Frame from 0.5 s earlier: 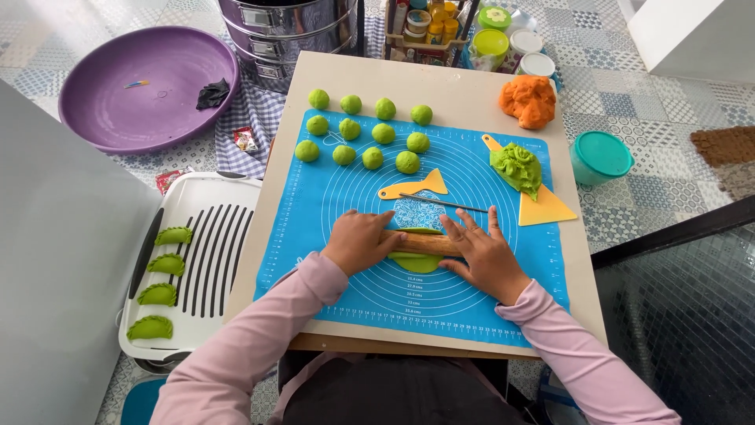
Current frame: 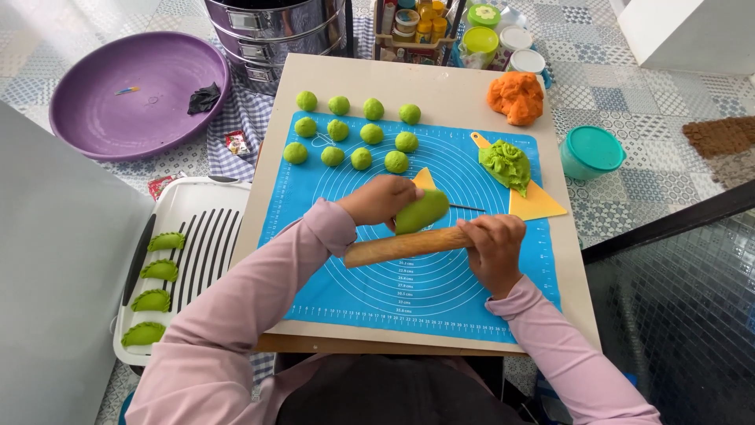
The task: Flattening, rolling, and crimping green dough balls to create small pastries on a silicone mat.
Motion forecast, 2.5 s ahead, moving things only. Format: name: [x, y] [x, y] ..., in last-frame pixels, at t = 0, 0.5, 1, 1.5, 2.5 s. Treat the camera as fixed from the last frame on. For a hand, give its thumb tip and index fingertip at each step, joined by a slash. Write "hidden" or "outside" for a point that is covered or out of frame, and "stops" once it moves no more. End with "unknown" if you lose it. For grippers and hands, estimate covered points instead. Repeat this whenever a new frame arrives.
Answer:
wooden rolling pin: [422, 243] [499, 188] [402, 251] [395, 228] [399, 241]
flattened green dough disc: [421, 211] [389, 239] [390, 240] [393, 226] [393, 244]
left hand: [417, 190]/[419, 202] [356, 242]/[356, 235] [375, 243]/[364, 216] [382, 207]/[352, 172] [388, 247]/[361, 201]
right hand: [462, 234]/[458, 221] [484, 229]/[490, 210] [434, 259]/[431, 237] [414, 203]/[421, 174] [424, 220]/[425, 185]

